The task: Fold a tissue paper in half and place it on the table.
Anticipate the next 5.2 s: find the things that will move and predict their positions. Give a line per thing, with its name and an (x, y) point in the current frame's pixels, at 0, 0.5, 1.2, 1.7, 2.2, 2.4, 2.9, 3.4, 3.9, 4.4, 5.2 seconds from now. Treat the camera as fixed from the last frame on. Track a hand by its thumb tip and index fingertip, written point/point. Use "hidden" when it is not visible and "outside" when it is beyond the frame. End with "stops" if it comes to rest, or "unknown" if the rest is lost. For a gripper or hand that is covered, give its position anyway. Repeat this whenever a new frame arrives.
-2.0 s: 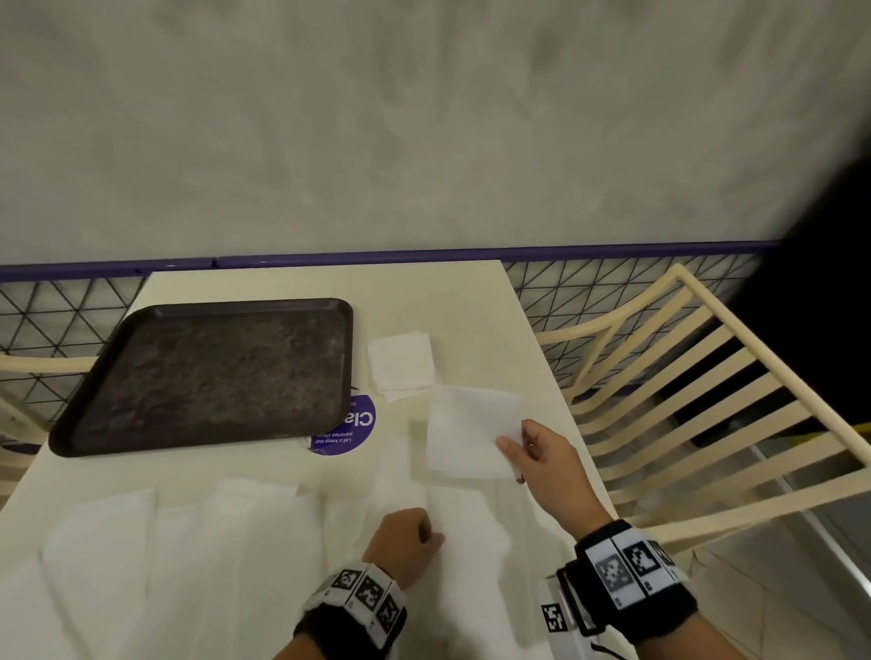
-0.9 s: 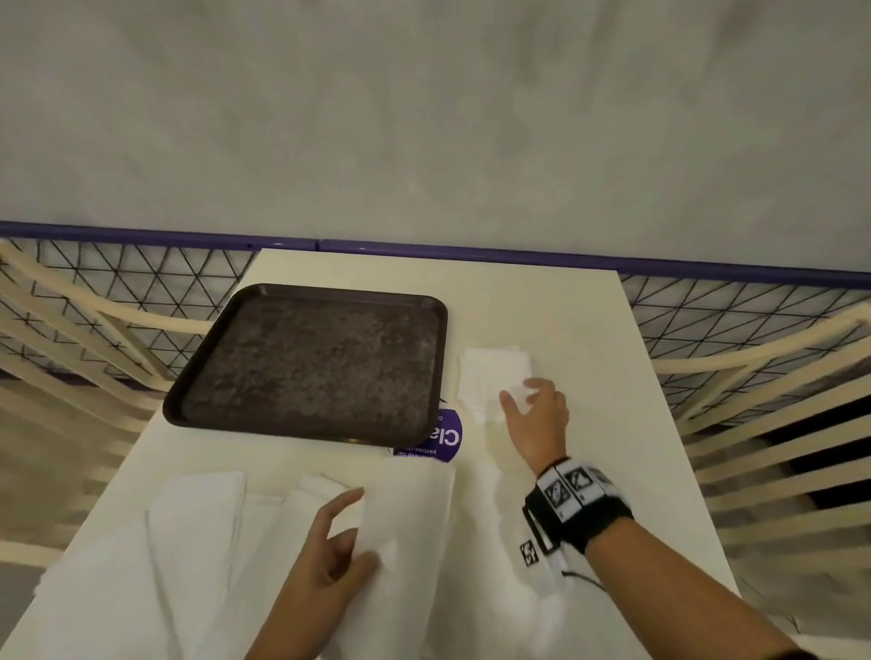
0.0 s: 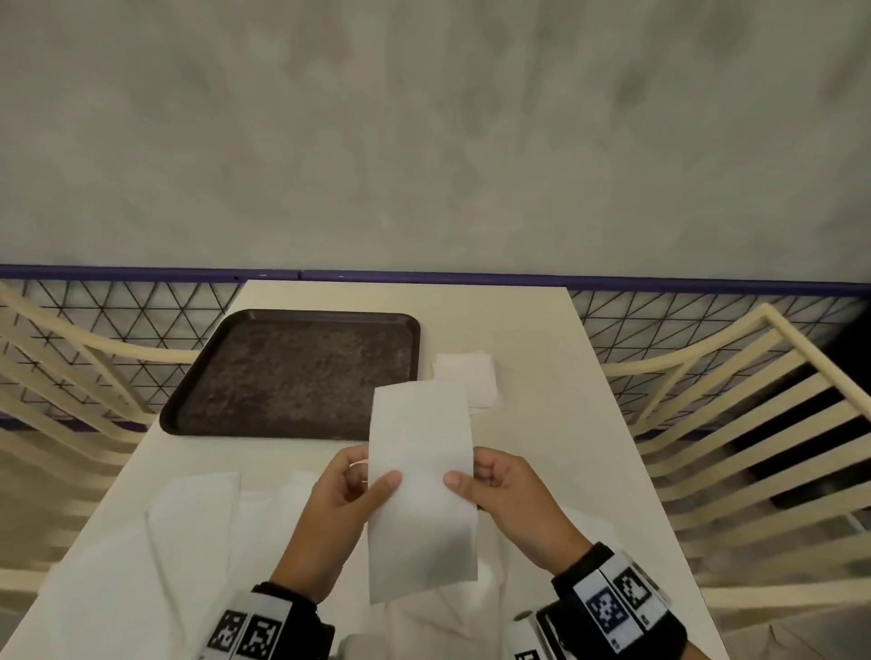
white tissue paper: (422, 490) (430, 518) (436, 547) (437, 549) (455, 557) (463, 565) (453, 559) (440, 515) (471, 369) (464, 370) (465, 374)
white tissue paper: hidden hidden hidden hidden hidden hidden hidden hidden (475, 527) (471, 523) (433, 468)
left hand: (397, 478)/(394, 458) (408, 496)/(418, 497) (409, 491)/(412, 464) (416, 494)/(418, 488) (429, 522)/(432, 494) (440, 518)/(436, 505) (443, 503)/(454, 483) (422, 478)/(440, 471) (463, 506)/(458, 495) (468, 511)/(456, 513) (409, 481)/(410, 461)
right hand: (448, 473)/(435, 460) (469, 483)/(456, 489) (490, 495)/(455, 505) (463, 495)/(465, 501) (474, 508)/(465, 504) (481, 511)/(473, 506) (484, 530)/(493, 548) (472, 513)/(471, 524) (495, 386)/(498, 386) (479, 382)/(487, 388) (471, 434)/(440, 469)

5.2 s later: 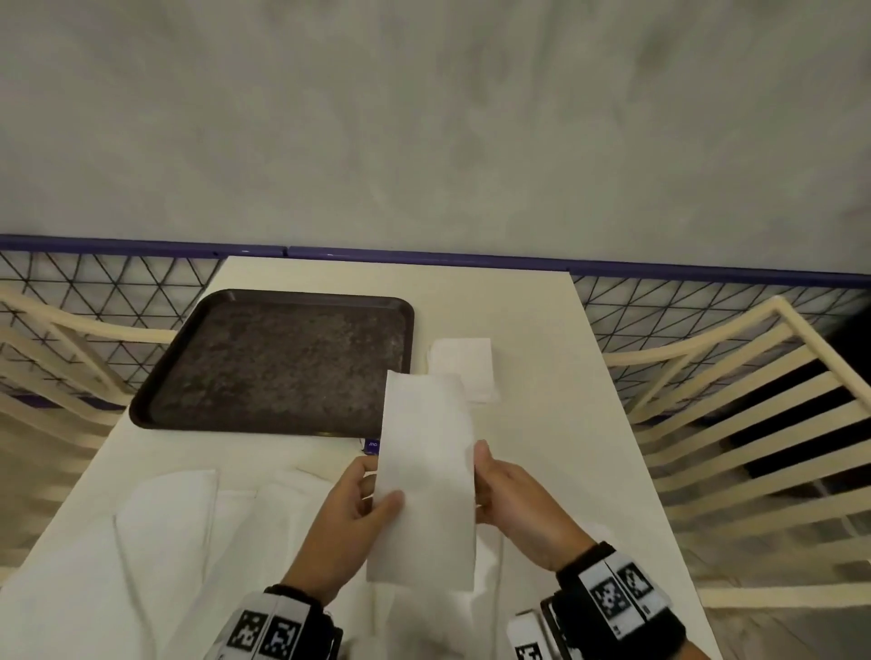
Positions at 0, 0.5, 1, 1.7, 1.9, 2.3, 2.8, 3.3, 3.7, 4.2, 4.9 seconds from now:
white tissue paper: (426, 480) (440, 495) (451, 553) (450, 534) (442, 569) (436, 560) (441, 540) (444, 552) (442, 541) (436, 546) (434, 530)
left hand: (399, 495)/(401, 472) (394, 489)/(413, 495) (395, 495)/(416, 501) (397, 504)/(409, 505) (380, 506)/(401, 521) (408, 492)/(415, 462) (419, 505)/(422, 471) (416, 497)/(431, 488) (411, 497)/(383, 490) (403, 492)/(420, 492) (403, 506)/(411, 488)
right hand: (469, 445)/(434, 481) (467, 491)/(449, 473) (478, 489)/(466, 495) (477, 510)/(462, 495) (493, 508)/(488, 538) (495, 512)/(488, 540) (482, 513)/(472, 508) (487, 492)/(471, 488) (494, 494)/(475, 493) (484, 495)/(482, 513) (474, 511)/(465, 487)

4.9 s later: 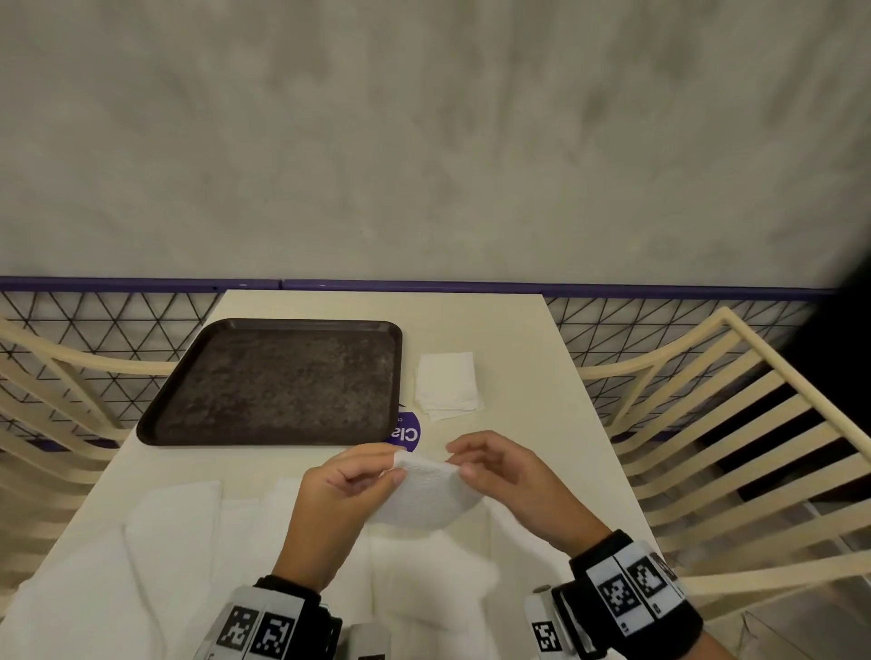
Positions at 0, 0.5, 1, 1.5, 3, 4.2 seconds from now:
white tissue paper: (426, 493) (429, 512) (449, 509) (427, 525) (443, 363) (446, 379)
white tissue paper: hidden hidden hidden hidden (447, 514) (408, 541)
left hand: (398, 477)/(405, 460) (439, 494)/(431, 461) (387, 474)/(379, 467) (416, 484)/(426, 481) (418, 499)/(412, 504) (367, 507)/(362, 516)
right hand: (459, 474)/(451, 457) (435, 473)/(429, 474) (457, 468)/(452, 473) (447, 478)/(450, 485) (460, 370)/(469, 374) (443, 495)/(446, 499)

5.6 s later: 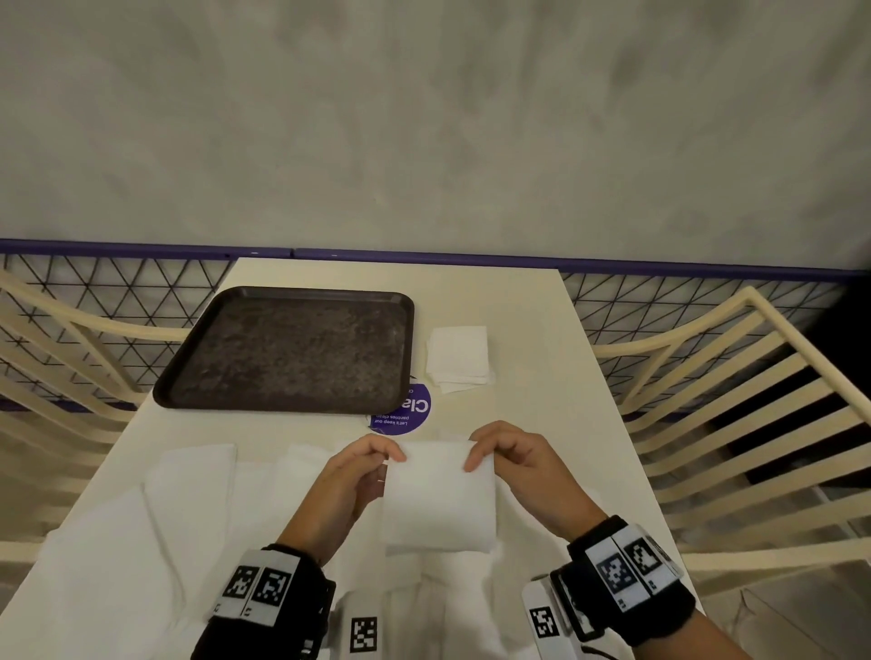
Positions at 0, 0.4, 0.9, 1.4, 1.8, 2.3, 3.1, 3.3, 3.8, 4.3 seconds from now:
white tissue paper: (438, 497) (437, 501) (432, 498) (434, 505) (440, 517) (428, 511) (462, 372) (463, 344) (460, 350) (460, 350)
white tissue paper: hidden hidden hidden hidden hidden hidden (377, 516) (377, 516) (371, 490) (388, 463)
left hand: (381, 461)/(404, 468) (411, 451)/(418, 442) (415, 459)/(419, 448) (444, 470)/(438, 469) (413, 472)/(404, 480) (410, 458)/(420, 462) (369, 509)/(338, 504) (365, 516)/(339, 500) (368, 474)/(355, 487) (365, 438)/(366, 426)
right hand: (483, 463)/(470, 473) (490, 467)/(478, 486) (450, 455)/(442, 446) (436, 464)/(433, 465) (447, 466)/(441, 472) (451, 466)/(448, 469) (482, 375)/(483, 387) (478, 347)/(476, 356) (478, 352)/(499, 340) (416, 426)/(410, 455)

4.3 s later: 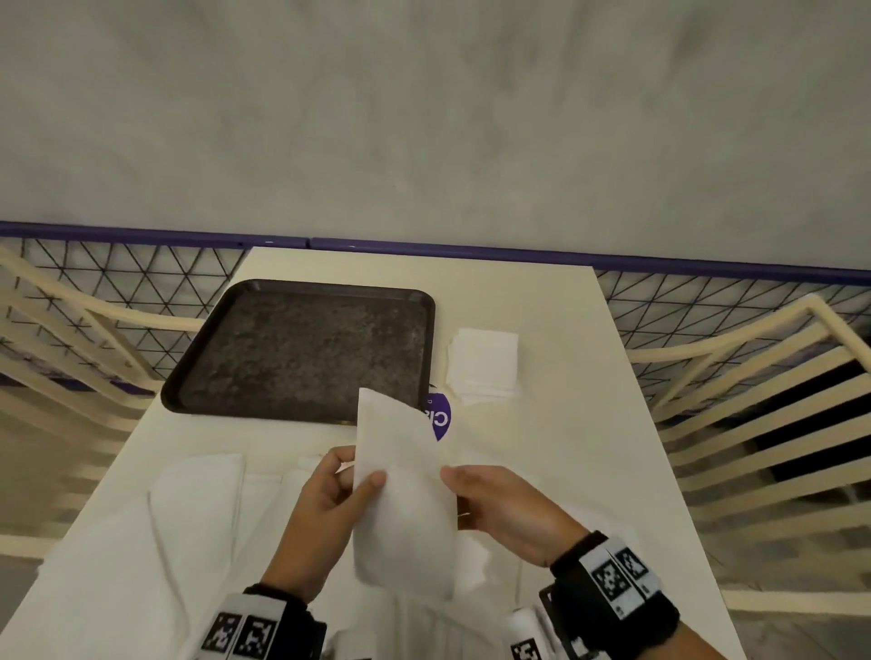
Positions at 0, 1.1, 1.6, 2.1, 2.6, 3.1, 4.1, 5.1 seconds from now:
white tissue paper: (404, 495) (453, 547) (439, 571) (437, 573) (436, 559) (451, 564) (483, 353) (486, 360)
left hand: (379, 474)/(380, 458) (371, 468)/(410, 472) (410, 497)/(412, 494) (446, 549)/(440, 536) (419, 521)/(417, 534) (460, 534)/(462, 514) (478, 518)/(457, 508) (458, 512)/(445, 497)
right hand: (437, 464)/(429, 489) (497, 485)/(493, 515) (502, 545)/(470, 503) (438, 529)/(432, 525) (479, 507)/(474, 511) (474, 514)/(464, 513) (505, 354)/(507, 368) (506, 468)/(515, 462)

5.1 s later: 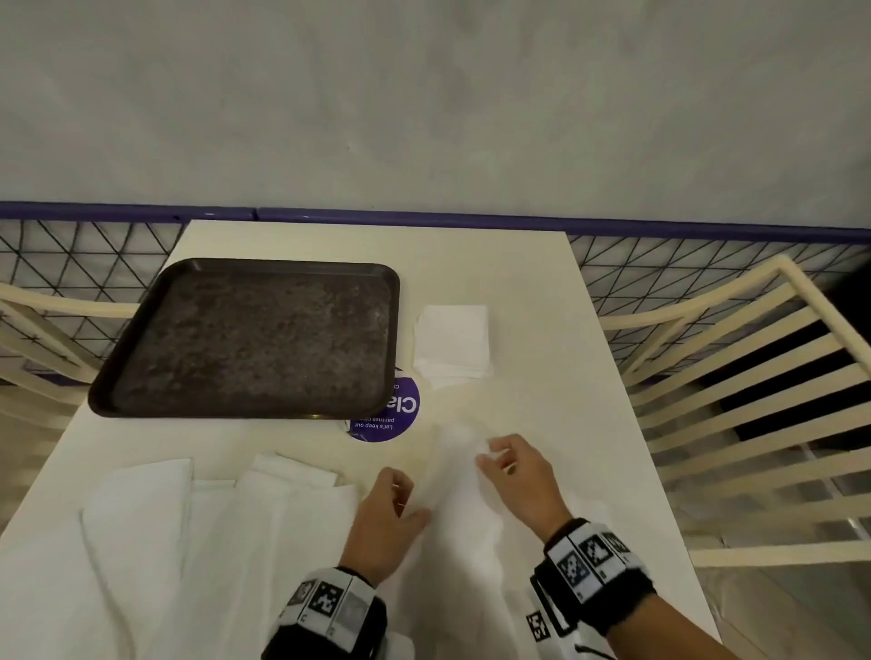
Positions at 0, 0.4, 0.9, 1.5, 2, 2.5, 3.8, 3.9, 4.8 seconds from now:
white tissue paper: (453, 517) (421, 522) (440, 539) (433, 561) (421, 553) (423, 551) (431, 545) (431, 541) (429, 571)
left hand: (428, 508)/(413, 494) (406, 492)/(414, 472) (377, 511)/(409, 526) (379, 475)/(402, 467) (391, 497)/(391, 473) (444, 536)/(435, 512) (405, 482)/(399, 493) (408, 490)/(405, 490) (433, 535)/(420, 502)
right hand: (478, 456)/(488, 448) (451, 484)/(455, 511) (481, 502)/(458, 504) (500, 502)/(478, 561) (499, 514)/(473, 454) (433, 512)/(426, 504) (465, 501)/(447, 483) (462, 503)/(444, 485) (440, 503)/(431, 495)

